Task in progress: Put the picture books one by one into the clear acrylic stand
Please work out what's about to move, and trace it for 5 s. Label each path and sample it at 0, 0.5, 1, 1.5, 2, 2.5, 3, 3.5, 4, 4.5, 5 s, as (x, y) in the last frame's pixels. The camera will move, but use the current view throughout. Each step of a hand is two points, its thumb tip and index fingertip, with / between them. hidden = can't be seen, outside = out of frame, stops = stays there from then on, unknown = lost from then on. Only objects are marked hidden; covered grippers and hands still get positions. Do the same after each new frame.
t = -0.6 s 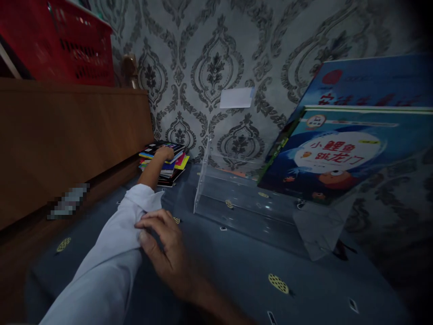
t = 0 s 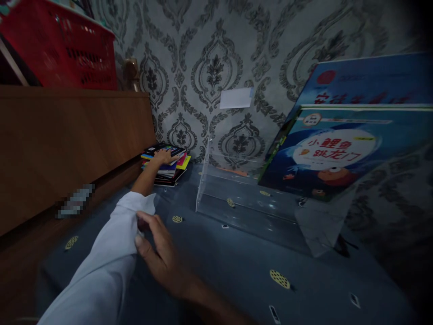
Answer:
dark blue glossy book with white title: (164, 153) (166, 154) (165, 156) (157, 158) (167, 237) (173, 247) (220, 282) (245, 293) (250, 295) (249, 297) (252, 294)
left hand: (181, 155)/(172, 151) (177, 160)/(171, 159) (171, 162)/(172, 158) (158, 173)/(165, 162) (166, 261)/(174, 234) (169, 237)/(169, 217) (212, 264)/(209, 235) (228, 261)/(225, 239) (235, 257)/(237, 241) (252, 265)/(259, 252) (260, 265)/(271, 255)
right hand: (133, 240)/(129, 227) (121, 255)/(114, 242) (112, 268)/(105, 283) (115, 281)/(109, 300) (207, 267)/(201, 276) (235, 260)/(224, 257) (246, 259)/(236, 251) (263, 268)/(252, 259) (263, 269)/(252, 259) (264, 269)/(251, 258) (274, 267)/(261, 256)

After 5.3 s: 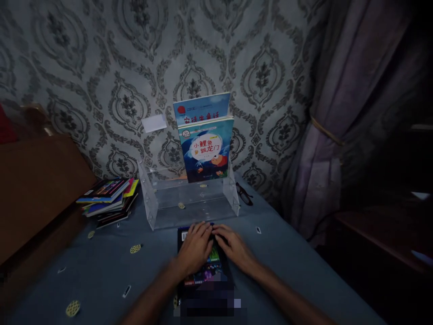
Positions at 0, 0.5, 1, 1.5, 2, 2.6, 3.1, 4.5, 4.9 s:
dark blue glossy book with white title: (204, 266) (205, 266) (200, 264) (200, 263) (201, 263) (203, 262) (200, 263) (201, 270) outside
left hand: (211, 240)/(215, 228) (207, 239)/(211, 227) (212, 247)/(216, 234) (219, 266)/(225, 253) (231, 311)/(243, 300) (185, 241)/(193, 234) (176, 236)/(187, 229) (180, 243)/(190, 236) (195, 254)/(206, 249)
right hand: (216, 236)/(208, 233) (213, 240)/(206, 227) (216, 232)/(207, 224) (213, 232)/(206, 225) (211, 234)/(206, 227) (212, 238)/(207, 229) (175, 266)/(169, 256) outside/(209, 279) outside

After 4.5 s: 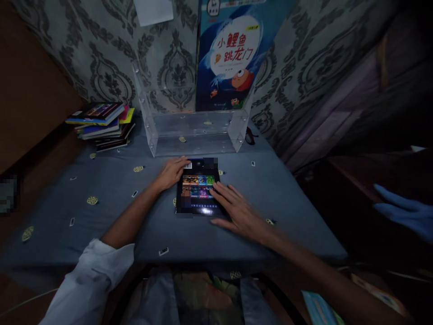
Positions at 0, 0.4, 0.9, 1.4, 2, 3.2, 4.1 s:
dark blue glossy book with white title: (200, 185) (192, 214) (182, 224) (185, 201) (210, 177) (206, 182) (204, 183)
left hand: (182, 168)/(191, 163) (196, 174)/(206, 172) (202, 181)/(211, 178) (200, 177)/(207, 177) (186, 156)/(191, 162) (199, 167)/(205, 160) (213, 165)/(220, 161)
right hand: (212, 220)/(207, 190) (205, 258)/(194, 233) (185, 256)/(179, 240) (214, 215)/(202, 207) (224, 164)/(223, 171) (225, 167)/(217, 158) (226, 166)/(219, 155)

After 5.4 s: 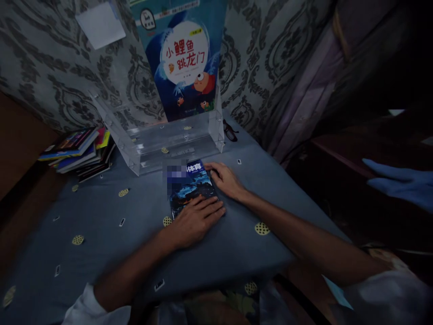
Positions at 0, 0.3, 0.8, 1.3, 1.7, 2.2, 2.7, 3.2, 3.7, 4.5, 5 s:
left hand: (213, 219)/(226, 211) (211, 217)/(225, 210) (209, 213)/(224, 206) (212, 213)/(224, 205) (165, 171)/(173, 167) (164, 174)/(174, 170) (165, 174)/(174, 171) (163, 172)/(172, 171) (163, 171)/(171, 171) (161, 173)/(171, 166) (165, 173)/(173, 167)
right hand: (211, 172)/(202, 167) (211, 172)/(201, 168) (211, 172)/(202, 169) (201, 170)/(195, 163) (199, 171)/(193, 166) (172, 200)/(163, 197) (128, 260)/(124, 247) outside outside (164, 199)/(161, 192) (197, 169)/(190, 165)

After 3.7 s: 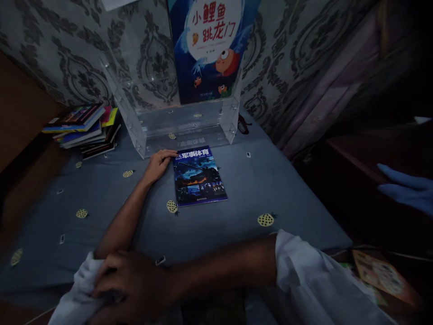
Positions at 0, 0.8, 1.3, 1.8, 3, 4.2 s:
left hand: (170, 156)/(179, 156) (168, 157)/(179, 152) (172, 157)/(180, 153) (190, 161)/(192, 155) (184, 164)/(193, 160) (181, 164)/(190, 158)
right hand: outside/(89, 303) (170, 183)/(167, 176) (205, 157)/(198, 152) (211, 152)/(202, 146) (207, 158)/(198, 153) (218, 207)/(208, 189)

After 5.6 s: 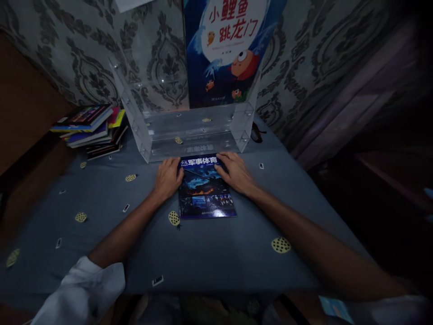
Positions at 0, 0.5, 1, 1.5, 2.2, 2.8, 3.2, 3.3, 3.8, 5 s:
dark blue glossy book with white title: (205, 184) (204, 184) (195, 188) (191, 193) (194, 199) stops
left hand: (180, 167)/(182, 158) (180, 167)/(182, 158) (177, 166)/(182, 159) (184, 167)/(191, 162) (225, 194)/(217, 186) (224, 193)/(217, 187) (227, 196)/(218, 184) (228, 196)/(218, 185) (195, 173)/(197, 165) (196, 182)/(204, 173)
right hand: (214, 165)/(211, 156) (213, 164)/(210, 156) (221, 162)/(213, 159) (228, 163)/(220, 159) (231, 164)/(224, 168) (234, 159)/(226, 162) (233, 168)/(233, 179) (229, 174)/(238, 186) (224, 176)/(232, 187) (224, 175)/(223, 180)

